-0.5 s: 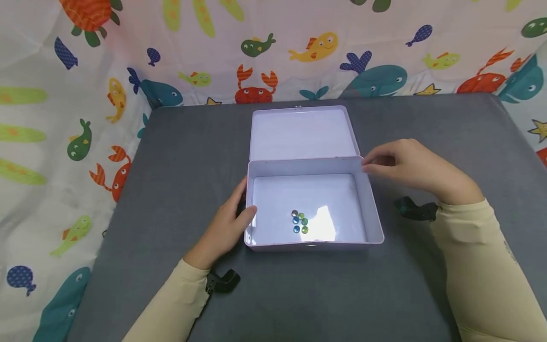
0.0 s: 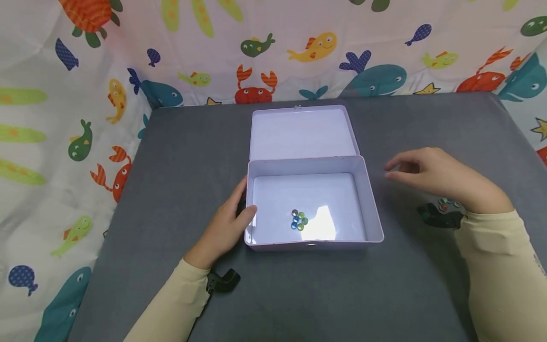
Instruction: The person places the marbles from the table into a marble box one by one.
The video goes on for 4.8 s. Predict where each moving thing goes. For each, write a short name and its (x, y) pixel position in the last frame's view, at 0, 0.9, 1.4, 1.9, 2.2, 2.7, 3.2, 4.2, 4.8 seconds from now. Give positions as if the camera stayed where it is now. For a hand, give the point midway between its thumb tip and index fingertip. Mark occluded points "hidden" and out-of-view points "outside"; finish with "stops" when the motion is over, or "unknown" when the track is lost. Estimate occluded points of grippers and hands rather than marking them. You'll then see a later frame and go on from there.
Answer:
green glass marble: (444, 201) hidden hidden hidden hidden hidden hidden (428, 182) (411, 178)
right hand: (385, 177) (424, 192) (433, 195) (436, 195) (436, 196) (435, 198) (433, 188) (423, 187) (408, 183)

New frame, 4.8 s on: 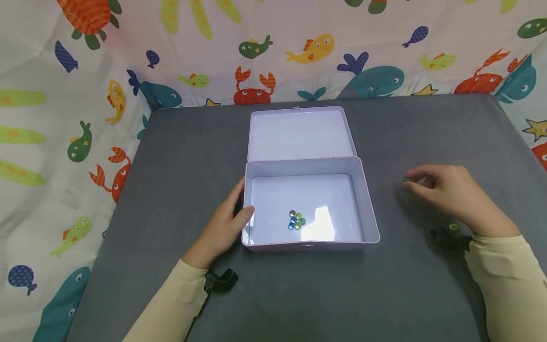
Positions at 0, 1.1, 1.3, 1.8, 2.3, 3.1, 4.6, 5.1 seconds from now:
green glass marble: (407, 180) (374, 162) (367, 160) (350, 158) (332, 157) hidden (308, 184) (287, 197)
right hand: (405, 184) (378, 166) (371, 164) (355, 163) (339, 161) (315, 163) (318, 187) (319, 186)

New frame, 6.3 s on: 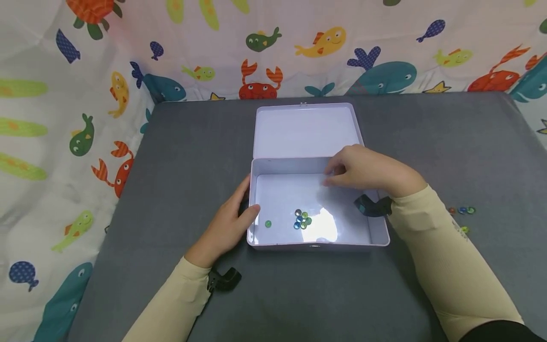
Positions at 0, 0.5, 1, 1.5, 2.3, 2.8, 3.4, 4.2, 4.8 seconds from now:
right hand: (326, 182) (335, 174) (349, 172) (362, 174) (386, 174) (404, 186) (430, 194) (442, 204) (443, 213)

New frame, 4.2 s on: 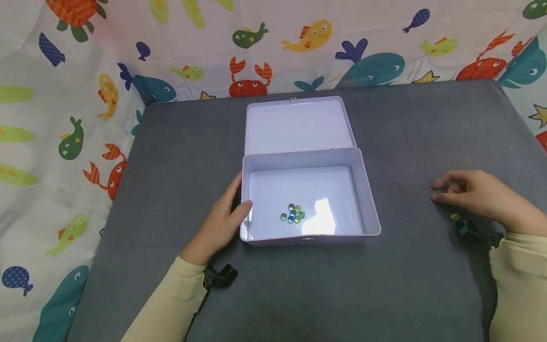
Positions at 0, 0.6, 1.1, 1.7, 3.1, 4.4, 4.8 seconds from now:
red glass marble: (436, 198) (435, 199) (434, 197) (430, 195) (386, 157) hidden hidden
right hand: (432, 193) (433, 202) (434, 201) (429, 198) (387, 163) (344, 154) (329, 154)

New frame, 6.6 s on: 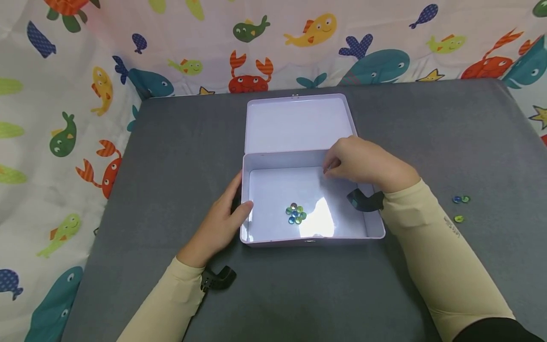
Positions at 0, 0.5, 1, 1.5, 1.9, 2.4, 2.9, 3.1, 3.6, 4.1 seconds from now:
red glass marble: (325, 173) (311, 231) stops
right hand: (327, 175) (326, 175) (328, 172) (331, 165) (346, 156) (363, 156) (380, 160) (388, 163) (411, 174) (436, 184)

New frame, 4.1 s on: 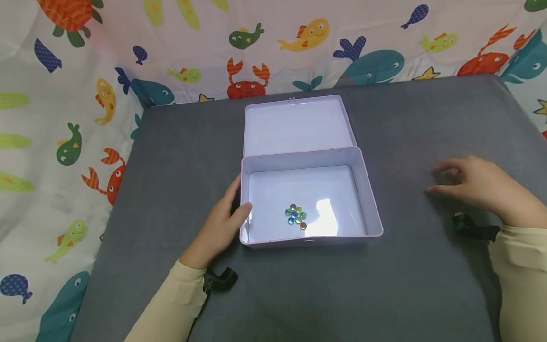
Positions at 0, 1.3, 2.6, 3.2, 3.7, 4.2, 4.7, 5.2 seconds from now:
blue glass marble: hidden hidden hidden (424, 177) (404, 175) (393, 163) (373, 151) hidden
right hand: (433, 181) (445, 191) (433, 175) (419, 179) (404, 179) (395, 169) (375, 155) (360, 149)

